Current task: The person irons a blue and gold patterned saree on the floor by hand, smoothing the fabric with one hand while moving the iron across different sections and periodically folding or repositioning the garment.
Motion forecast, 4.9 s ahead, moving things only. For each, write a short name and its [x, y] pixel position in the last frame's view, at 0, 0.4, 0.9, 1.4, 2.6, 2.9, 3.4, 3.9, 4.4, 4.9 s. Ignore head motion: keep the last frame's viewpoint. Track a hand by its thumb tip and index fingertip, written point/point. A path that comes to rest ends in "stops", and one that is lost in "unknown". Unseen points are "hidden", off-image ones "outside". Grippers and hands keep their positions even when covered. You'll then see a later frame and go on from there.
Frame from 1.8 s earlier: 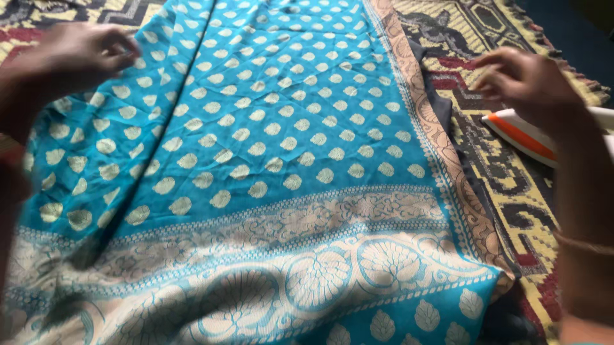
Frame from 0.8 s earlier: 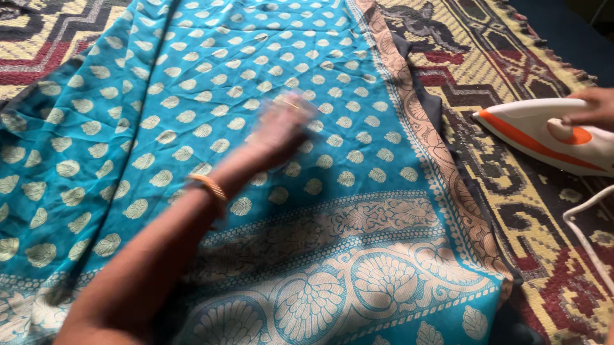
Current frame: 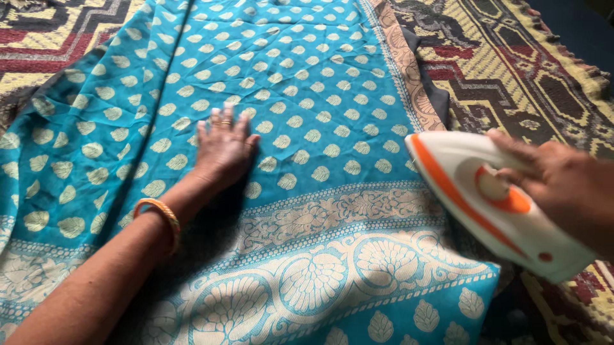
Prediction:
white and orange iron: [499, 199] [443, 163] [415, 101] [458, 202] [417, 143] [437, 208] [399, 129] [391, 126] [409, 198] [358, 103]
left hand: [258, 134]/[245, 109] [202, 119]/[182, 99] [204, 118]/[182, 96] [204, 118]/[184, 97] [205, 118]/[185, 97] [206, 119]/[187, 98] [213, 119]/[198, 98] [254, 136]/[234, 110] [312, 136]/[299, 111] [283, 123]/[271, 101]
right hand: [500, 175]/[495, 139] [446, 136]/[447, 107] [409, 83]/[411, 48] [461, 187]/[458, 137] [412, 121]/[419, 97] [431, 189]/[435, 139] [391, 107]/[398, 89] [378, 101]/[388, 74] [401, 171]/[396, 126] [347, 81]/[348, 56]

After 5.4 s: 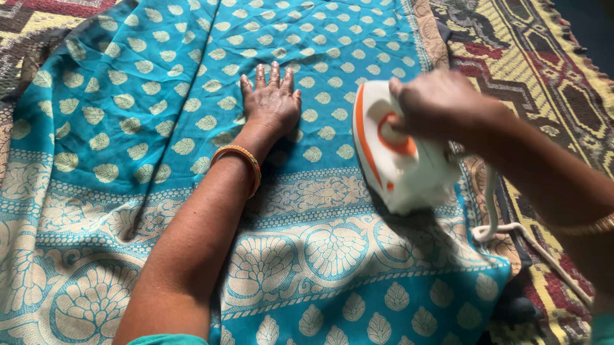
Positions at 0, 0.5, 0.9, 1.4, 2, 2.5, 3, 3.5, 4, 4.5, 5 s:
white and orange iron: [403, 149] [395, 163] [369, 97] [375, 163] [356, 135] [337, 97] [344, 201] [317, 99] [312, 120] [316, 181] [297, 76]
left hand: [298, 91]/[288, 67] [296, 92]/[287, 67] [288, 88]/[281, 65] [289, 87]/[280, 62] [279, 84]/[272, 62] [270, 82]/[264, 62] [268, 80]/[264, 61] [250, 75]/[258, 60] [247, 79]/[257, 60] [243, 80]/[257, 59] [238, 60]/[241, 43]
right hand: [393, 123]/[402, 91] [388, 131]/[393, 99] [360, 69]/[370, 52] [360, 134]/[372, 104] [350, 105]/[348, 80] [328, 66]/[338, 49] [334, 162]/[338, 118] [305, 72]/[316, 54] [298, 87]/[313, 74] [302, 152]/[303, 112] [285, 45]/[296, 31]

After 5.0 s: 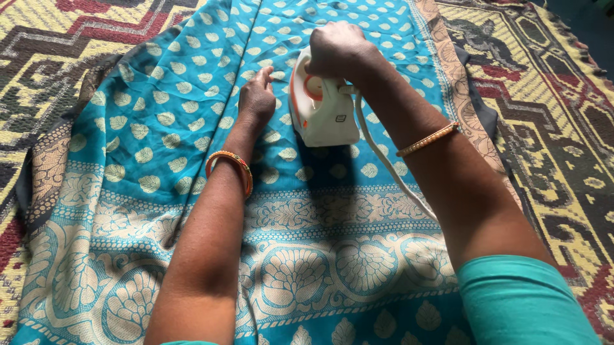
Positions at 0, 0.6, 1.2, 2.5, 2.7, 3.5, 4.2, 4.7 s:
white and orange iron: [323, 98] [366, 195] [459, 190] [417, 183] [442, 164] [389, 65] [426, 65] [369, 63]
left hand: [267, 82]/[270, 67] [277, 82]/[278, 69] [303, 103]/[295, 82] [285, 100]/[276, 79] [287, 98]/[278, 78] [285, 97]/[275, 77] stops
right hand: [313, 69]/[323, 57] [355, 185]/[327, 139] [469, 176]/[442, 162] [427, 175]/[398, 152] [438, 156]/[433, 121] [385, 52]/[382, 24] [422, 49]/[417, 35] [363, 55]/[362, 31]

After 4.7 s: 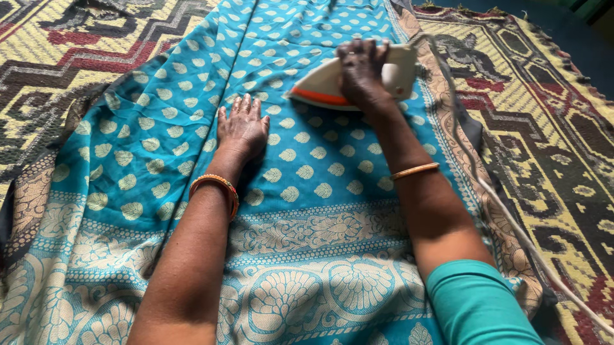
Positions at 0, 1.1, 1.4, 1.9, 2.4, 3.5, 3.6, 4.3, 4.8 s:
white and orange iron: [353, 80] [352, 133] [314, 98] [301, 117] [292, 141] [315, 95] [313, 91] [414, 91] [339, 95]
left hand: [267, 116]/[256, 97] [262, 114]/[250, 95] [270, 118]/[264, 98] [254, 107]/[251, 89] [242, 87]/[242, 79] [270, 117]/[260, 96] stops
right hand: [346, 73]/[344, 51] [351, 113]/[339, 88] [308, 72]/[296, 54] [292, 95]/[297, 81] [281, 120]/[276, 98] [318, 70]/[304, 52] [312, 69]/[304, 56] [399, 81]/[409, 58] [332, 89]/[329, 65]

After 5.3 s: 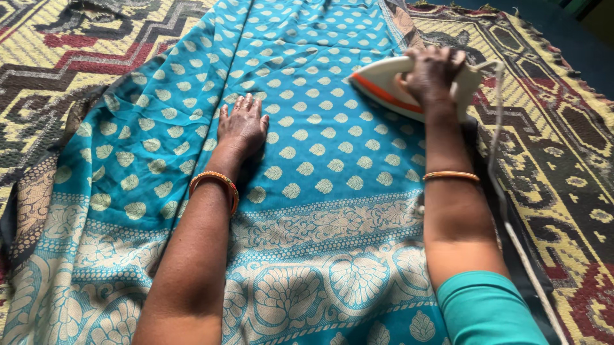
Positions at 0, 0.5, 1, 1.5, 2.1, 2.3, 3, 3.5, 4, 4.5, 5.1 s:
white and orange iron: [413, 87] [392, 100] [393, 148] [422, 144] [426, 99] [434, 125] [427, 141] [426, 102] [389, 69] [419, 77] [380, 73]
right hand: [400, 76]/[404, 58] [385, 80]/[386, 69] [387, 127]/[378, 114] [416, 127]/[412, 110] [417, 72]/[430, 64] [426, 104]/[434, 90] [426, 139]/[432, 117] [442, 86]/[446, 71] [393, 50]/[399, 40] [428, 55]/[433, 48] [366, 63]/[380, 42]

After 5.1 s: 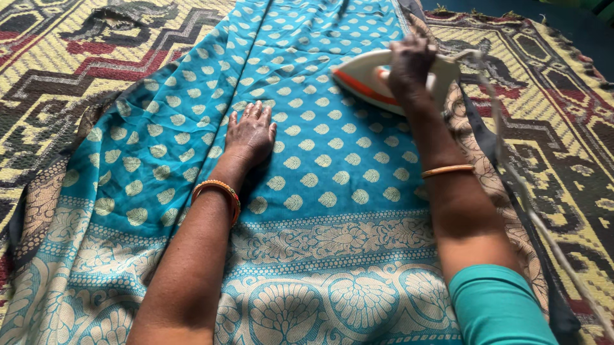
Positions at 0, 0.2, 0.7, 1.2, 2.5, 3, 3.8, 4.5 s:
white and orange iron: [391, 82] [339, 86] [387, 78] [302, 76] [417, 79] [404, 78] [416, 83] [468, 173]
right hand: [378, 72]/[392, 51] [335, 71]/[333, 52] [382, 64]/[385, 44] [300, 64]/[290, 43] [407, 77]/[417, 50] [391, 73]/[402, 45] [407, 75]/[416, 52] [480, 155]/[468, 133]

